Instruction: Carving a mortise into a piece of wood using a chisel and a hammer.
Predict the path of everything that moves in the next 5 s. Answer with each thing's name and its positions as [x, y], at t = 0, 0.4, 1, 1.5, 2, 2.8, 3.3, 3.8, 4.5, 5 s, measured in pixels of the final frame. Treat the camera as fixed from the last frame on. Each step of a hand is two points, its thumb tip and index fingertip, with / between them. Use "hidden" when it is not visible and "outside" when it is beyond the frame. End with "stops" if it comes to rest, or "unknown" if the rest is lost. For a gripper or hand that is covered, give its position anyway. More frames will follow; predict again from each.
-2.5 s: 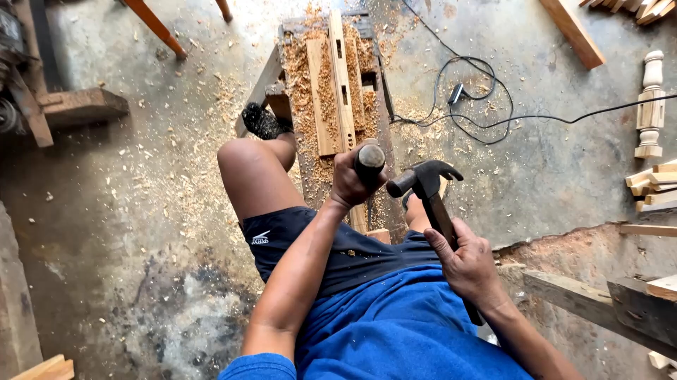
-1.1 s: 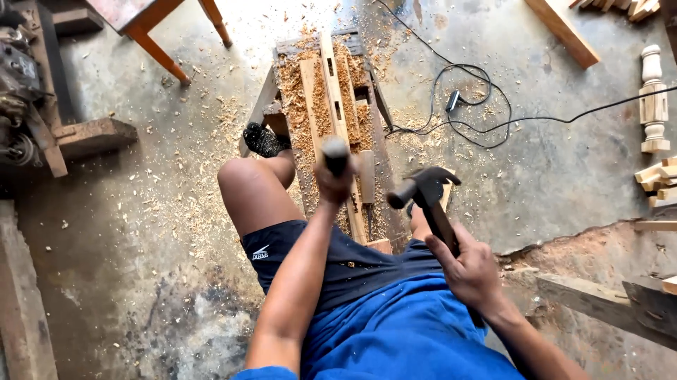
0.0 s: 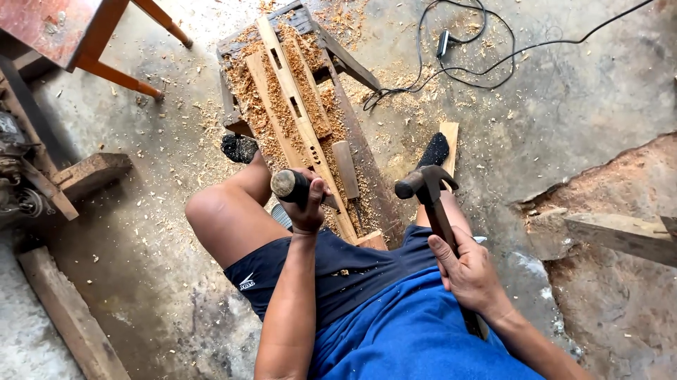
claw hammer: [439, 220] [439, 220] [434, 216] [427, 217] [428, 197] [375, 210] [437, 220] [433, 222] [427, 218] [416, 216]
black-handled chisel: [301, 191] [305, 187] [313, 171] [333, 207] [340, 214] [314, 245] [284, 234] [300, 234] [307, 239] [307, 232]
left hand: [319, 180]/[311, 178] [321, 178]/[311, 176] [323, 160]/[318, 164] [347, 192]/[327, 188] [353, 193]/[340, 190] [349, 178]/[337, 173] [331, 175]/[317, 174] [335, 182]/[317, 181] [337, 188]/[308, 187] [338, 182]/[321, 180]
right hand: [433, 238]/[434, 252] [433, 238]/[437, 254] [428, 234]/[430, 248] [420, 235]/[424, 243] [425, 232]/[432, 196] [378, 234]/[399, 216] [429, 244]/[431, 222] [425, 245]/[436, 201] [419, 237]/[426, 245] [406, 238]/[413, 216]

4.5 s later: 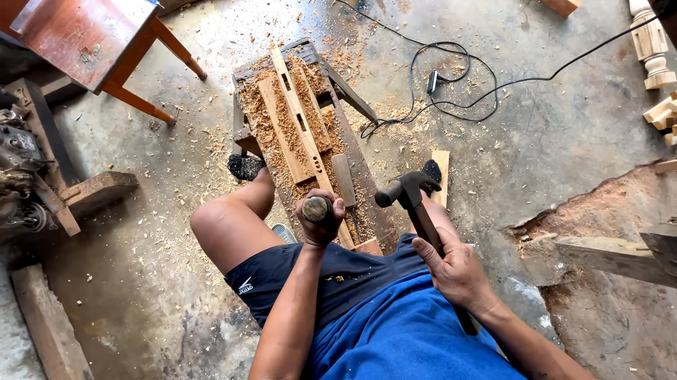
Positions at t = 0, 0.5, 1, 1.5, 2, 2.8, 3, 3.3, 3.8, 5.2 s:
claw hammer: [423, 224] [413, 217] [412, 217] [388, 206] [460, 226] [449, 227] [454, 230] [460, 219] [439, 216] [408, 162]
black-handled chisel: [322, 215] [323, 208] [328, 206] [315, 174] [282, 186] [293, 208] stops
wooden-handled chisel: [346, 190] [346, 190] [346, 190] [346, 190] [346, 190] [346, 190] [346, 190] [349, 171] [269, 157] [256, 137]
left hand: [341, 201]/[316, 198] [343, 194]/[327, 193] [346, 191]/[340, 192] [333, 163]/[330, 162] [272, 159]/[266, 166] [375, 175]/[357, 153] [354, 171]/[356, 143] [373, 177]/[359, 155] [301, 142]/[296, 138] [347, 151]/[330, 139]
right hand: [416, 240]/[423, 251] [405, 235]/[410, 219] [408, 252]/[417, 223] [389, 237]/[405, 230] [453, 243]/[454, 255] [441, 243]/[444, 258] [448, 249]/[444, 260] [454, 240]/[451, 251] [435, 233]/[437, 250] [398, 188]/[403, 195]

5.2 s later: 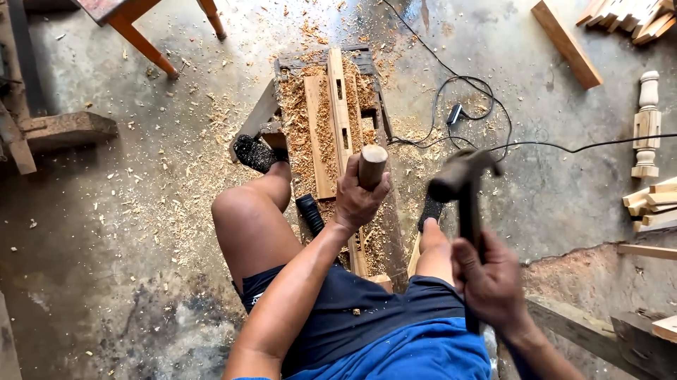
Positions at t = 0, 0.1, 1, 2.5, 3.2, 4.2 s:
claw hammer: [469, 216] [492, 191] [435, 125] [459, 239] [459, 228] [435, 129]
wooden-handled chisel: [367, 182] [370, 181] [349, 185] [336, 184] [371, 171] [352, 167]
left hand: [389, 175]/[373, 156] [390, 177]/[374, 155] [380, 171]/[363, 163] [372, 166]/[360, 158] [391, 166]/[381, 156] [390, 173]/[380, 162]
right hand: [456, 243]/[450, 246] [464, 221]/[456, 217] [417, 133]/[425, 141] [453, 253]/[452, 268] [454, 244]/[450, 258] [417, 147]/[431, 161]

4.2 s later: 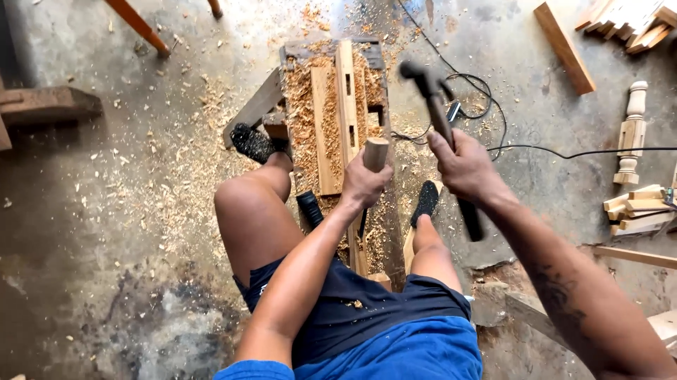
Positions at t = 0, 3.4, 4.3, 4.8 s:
claw hammer: [442, 127] hidden [420, 232] [419, 233]
wooden-handled chisel: [371, 171] hidden [344, 188] [352, 190]
left hand: [391, 169]/[380, 157] [405, 115]/[399, 109] [370, 185]/[363, 183] [376, 189]/[368, 187]

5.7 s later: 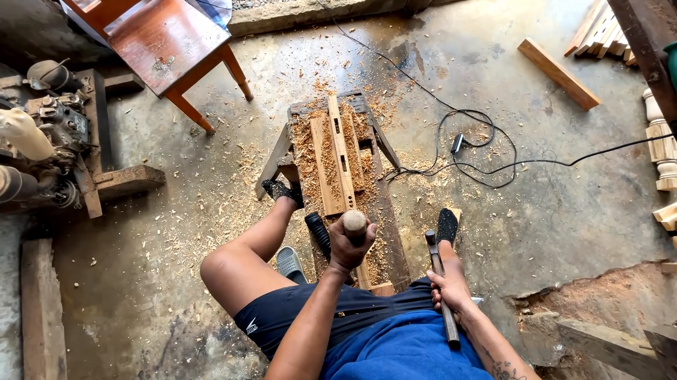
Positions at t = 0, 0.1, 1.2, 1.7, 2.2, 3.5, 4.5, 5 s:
claw hammer: [438, 270] [438, 271] [455, 282] [433, 265] [448, 282] [501, 281] [479, 259] [512, 283]
wooden-handled chisel: [355, 231] [357, 232] [365, 245] [367, 250] [377, 228] [376, 264] [363, 256] [425, 255]
left hand: [375, 226]/[368, 225] [377, 226]/[369, 224] [381, 237]/[373, 228] [383, 242]/[376, 235] [396, 218]/[389, 207] [420, 274]/[422, 263] [413, 246]/[405, 239] [444, 265]/[455, 260]
right hand: [428, 270]/[433, 284] [428, 270]/[432, 284] [422, 284]/[437, 263] [420, 282]/[432, 265] [444, 293]/[451, 268] [497, 302]/[497, 315] [472, 284]/[485, 289] [497, 299]/[497, 308]

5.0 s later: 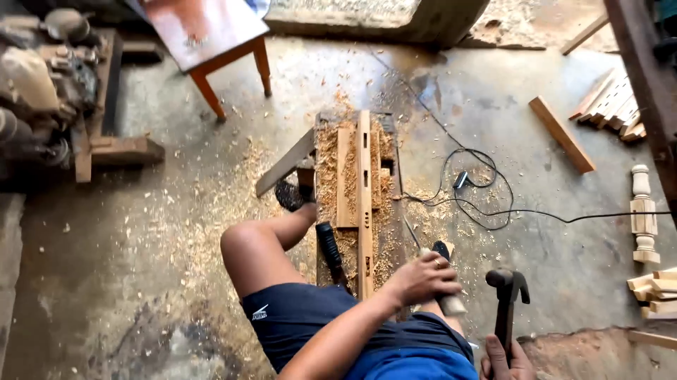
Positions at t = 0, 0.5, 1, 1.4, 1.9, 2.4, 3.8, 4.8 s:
claw hammer: [505, 319] [487, 313] [476, 311] [473, 309] [471, 301] [469, 305] [430, 257] [413, 266]
black-handled chisel: [331, 253] [331, 253] [326, 240] [334, 206] [365, 217] [378, 216] [381, 253] [376, 252]
wooden-handled chisel: [437, 277] [391, 253] [415, 269] stops
left hand: [443, 290]/[455, 287] [394, 277]/[401, 267] [332, 222]/[304, 220] [327, 186]/[311, 185] [372, 207]/[366, 203] [390, 211]/[382, 207] [394, 251]/[389, 233] [392, 249]/[384, 232]
right hand: [489, 332]/[486, 341] [474, 327]/[469, 339] [466, 324]/[459, 333] [463, 321]/[458, 331] [463, 319]/[455, 324] [460, 320]/[453, 331] [428, 290]/[439, 282] [416, 292]/[430, 287]

